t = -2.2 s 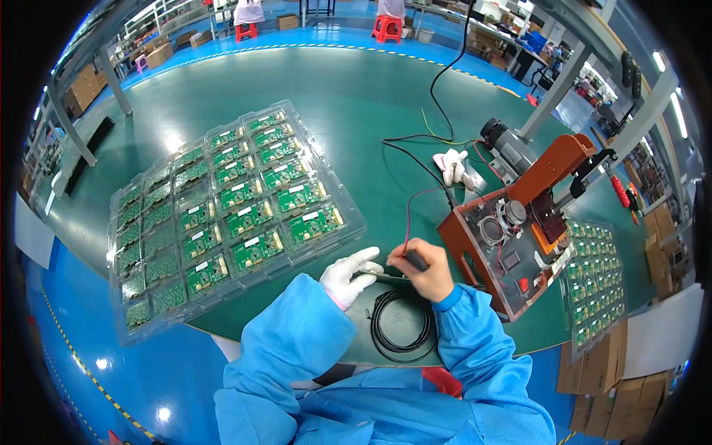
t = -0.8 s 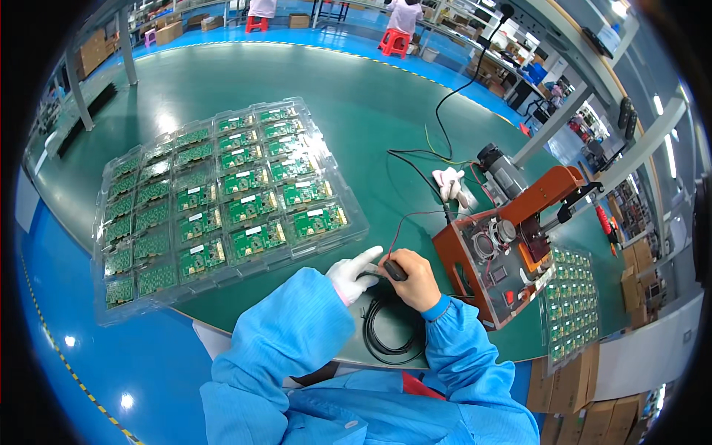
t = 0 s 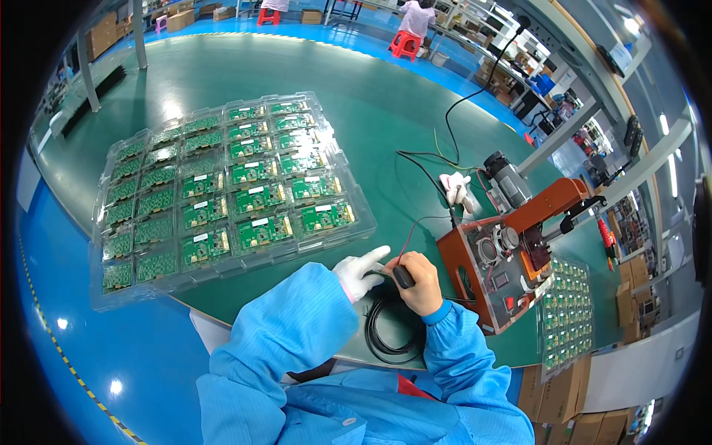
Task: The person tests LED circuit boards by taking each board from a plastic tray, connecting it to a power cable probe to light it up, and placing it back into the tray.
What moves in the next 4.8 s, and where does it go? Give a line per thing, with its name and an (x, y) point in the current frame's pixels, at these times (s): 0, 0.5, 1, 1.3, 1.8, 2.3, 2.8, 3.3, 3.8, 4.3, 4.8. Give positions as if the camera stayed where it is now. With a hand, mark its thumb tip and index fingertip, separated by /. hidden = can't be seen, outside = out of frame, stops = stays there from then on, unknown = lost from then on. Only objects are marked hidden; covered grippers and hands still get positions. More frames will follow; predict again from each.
green LED circuit board: (386, 274) (381, 269) (386, 268) (387, 279) (392, 280) (386, 278) (387, 279) (384, 278) (389, 280) (402, 265) (398, 272)
black remote control: (403, 276) (393, 268) (399, 260) (507, 294) (503, 311) (511, 234) (534, 296) (444, 268) (447, 276) (454, 273) (538, 272)
red power wire with white connector: (419, 220) (417, 218) (407, 213) stops
left hand: (378, 281)/(388, 249) (377, 276)/(385, 245) (379, 277)/(386, 248) (378, 275)/(383, 250) (382, 275)/(387, 252) (370, 261)/(375, 246) (370, 260)/(375, 245) (366, 259)/(372, 244) (369, 266)/(374, 253) (395, 251)/(396, 239) (392, 246)/(404, 248)
right hand: (394, 272)/(396, 268) (392, 271)/(389, 260) (395, 264)/(397, 255) (496, 293)/(510, 278) (491, 315)/(512, 297) (501, 238)/(516, 228) (531, 278)/(532, 276) (449, 254)/(444, 246) (451, 262)/(445, 255) (455, 258)/(460, 240) (529, 271)/(538, 255)

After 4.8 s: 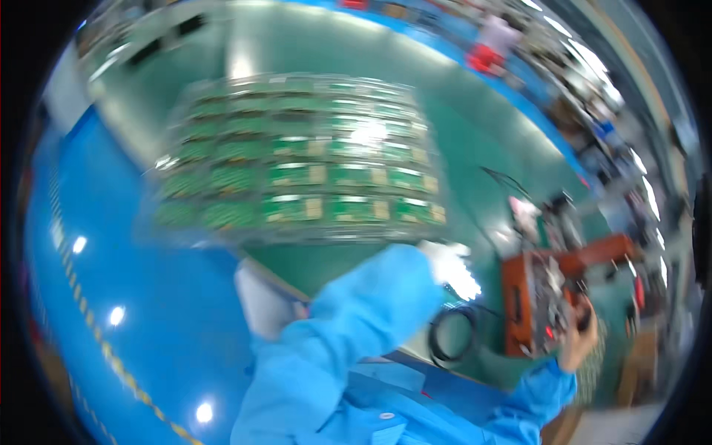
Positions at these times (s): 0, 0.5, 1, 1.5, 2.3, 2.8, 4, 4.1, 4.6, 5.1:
black remote control: (582, 315) (566, 325) (576, 282) (501, 298) (484, 288) stops
left hand: (467, 257)/(472, 262) (454, 263)/(462, 255) (452, 262)/(460, 253) (448, 261)/(455, 251) (454, 271)/(463, 258) (455, 268)/(463, 256) (456, 270)/(463, 262) stops
right hand: (575, 312)/(586, 300) (557, 322)/(574, 315) (567, 282)/(577, 278) (501, 287)/(500, 273) (501, 268)/(490, 262) stops

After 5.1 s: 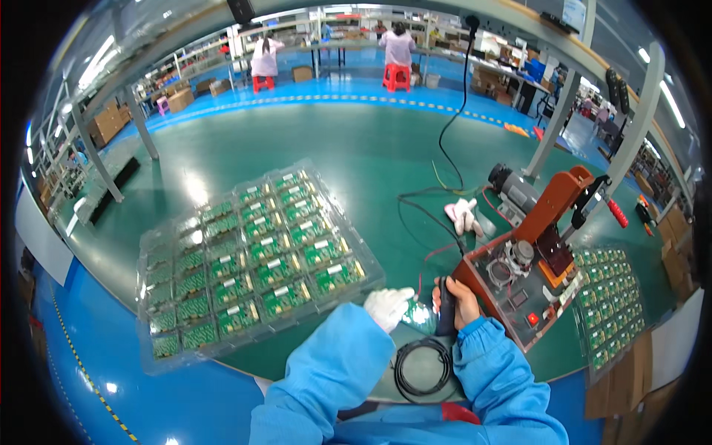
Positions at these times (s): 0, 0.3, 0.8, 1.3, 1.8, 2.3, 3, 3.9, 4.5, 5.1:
green LED circuit board: (417, 315) (421, 316) (430, 309) (424, 302) (425, 302) (417, 306) (419, 315) stops
black remote control: (446, 305) (450, 304) (454, 301) (463, 269) (460, 279) (446, 301) (446, 305) (445, 306) (442, 300) (454, 304)
left hand: (406, 305)/(410, 293) (410, 304)/(415, 291) (421, 305)/(422, 298) (414, 295)/(419, 286) (414, 296)/(419, 288) (413, 303)/(416, 295) (406, 306)/(413, 293) stops
right hand: (450, 277)/(437, 282) (454, 278)/(441, 282) (459, 274)/(449, 277) (457, 270)/(453, 280) (459, 269)/(447, 280) (450, 274)/(439, 277) (451, 277)/(439, 281) (450, 278)/(437, 283) (449, 282)/(440, 274) (454, 293)/(451, 276)

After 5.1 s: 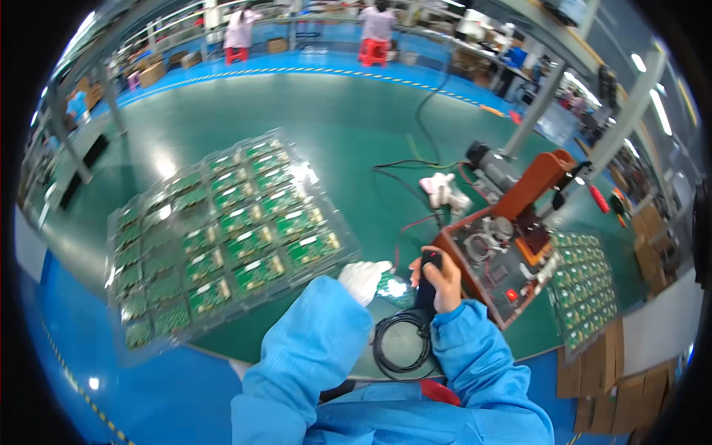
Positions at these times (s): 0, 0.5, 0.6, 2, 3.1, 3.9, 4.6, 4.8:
green LED circuit board: (394, 289) (396, 291) (394, 292) (378, 284) (187, 219) stops
green LED circuit board: (189, 198) (189, 198) (189, 198) (189, 198) (189, 198) (185, 186) (350, 275) (356, 289)
black remote control: (428, 279) (513, 320) (514, 313) (415, 274) (394, 280) (393, 278) (414, 272) (413, 281)
red power wire with white connector: (404, 228) (404, 228) (404, 228) (402, 233) (389, 232) (393, 225) (394, 226) (389, 235)
left hand: (377, 277)/(386, 266) (379, 278)/(385, 267) (383, 281)/(386, 266) (358, 280)/(362, 267) (180, 231)/(180, 226) (185, 196)/(182, 191) (344, 281)/(339, 259) (350, 292)/(354, 274)
right hand: (428, 268)/(425, 250) (504, 314)/(516, 301) (501, 312)/(514, 298) (399, 283)/(400, 275) (390, 280)/(391, 275) (393, 281)/(390, 271) (396, 274)/(400, 272) (395, 286)/(399, 282)

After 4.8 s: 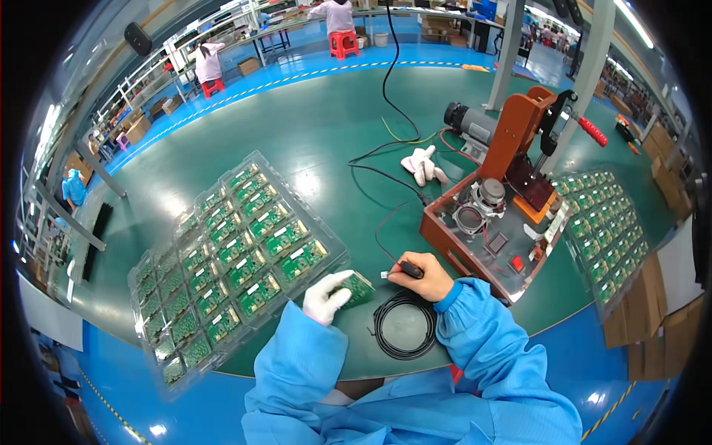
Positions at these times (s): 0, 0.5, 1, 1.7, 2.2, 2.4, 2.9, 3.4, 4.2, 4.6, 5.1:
green LED circuit board: (354, 289) (371, 300) (375, 307) (375, 287) (348, 293) (358, 295) (352, 293) (369, 293) stops
black remote control: (411, 269) (407, 277) (410, 279) (431, 257) (368, 275) (380, 271) (359, 277) (473, 270) (490, 184) (495, 216) (487, 286)
red power wire with white connector: (377, 227) (381, 236) (382, 243) (387, 231) (360, 227) (372, 219) (361, 232) (369, 231) stops
left hand: (349, 293)/(352, 274) (362, 303)/(368, 285) (371, 304)/(377, 285) (363, 285)/(358, 271) (366, 295)/(364, 281) (370, 298)/(367, 284) (368, 296)/(366, 282) (363, 295)/(361, 270) (343, 273)/(351, 262) stops
right hand: (392, 279)/(396, 273) (391, 291)/(396, 285) (396, 291)/(402, 287) (412, 258)/(417, 259) (360, 284)/(361, 273) (367, 284)/(370, 275) (361, 284)/(359, 275) (464, 272)/(468, 247) (480, 194)/(490, 172) (487, 223)/(496, 202) (487, 264)/(476, 254)

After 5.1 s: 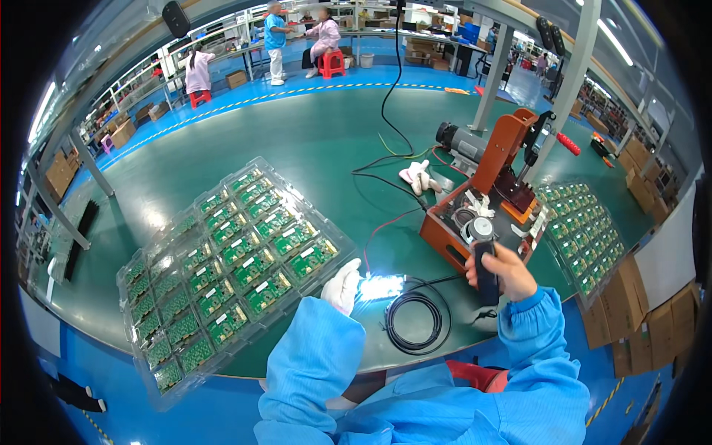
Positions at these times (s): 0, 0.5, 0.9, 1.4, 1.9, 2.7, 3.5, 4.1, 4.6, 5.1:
black remote control: (486, 273) (437, 270) (433, 271) (430, 269) (486, 221) (482, 189) (412, 263) (417, 264) (419, 261) (414, 259)
left hand: (352, 274)/(355, 264) (351, 276)/(355, 265) (350, 278)/(353, 267) (350, 275)/(353, 264) (354, 275)/(357, 263) (354, 273)/(357, 262) (366, 267)/(367, 255) (373, 270)/(373, 258) stops
right hand: (486, 252)/(474, 246) (432, 260)/(426, 255) (429, 261)/(423, 253) (418, 278)/(417, 257) (479, 231)/(485, 211) (472, 202)/(484, 180) (406, 244)/(401, 246) (420, 229)/(409, 239) stops

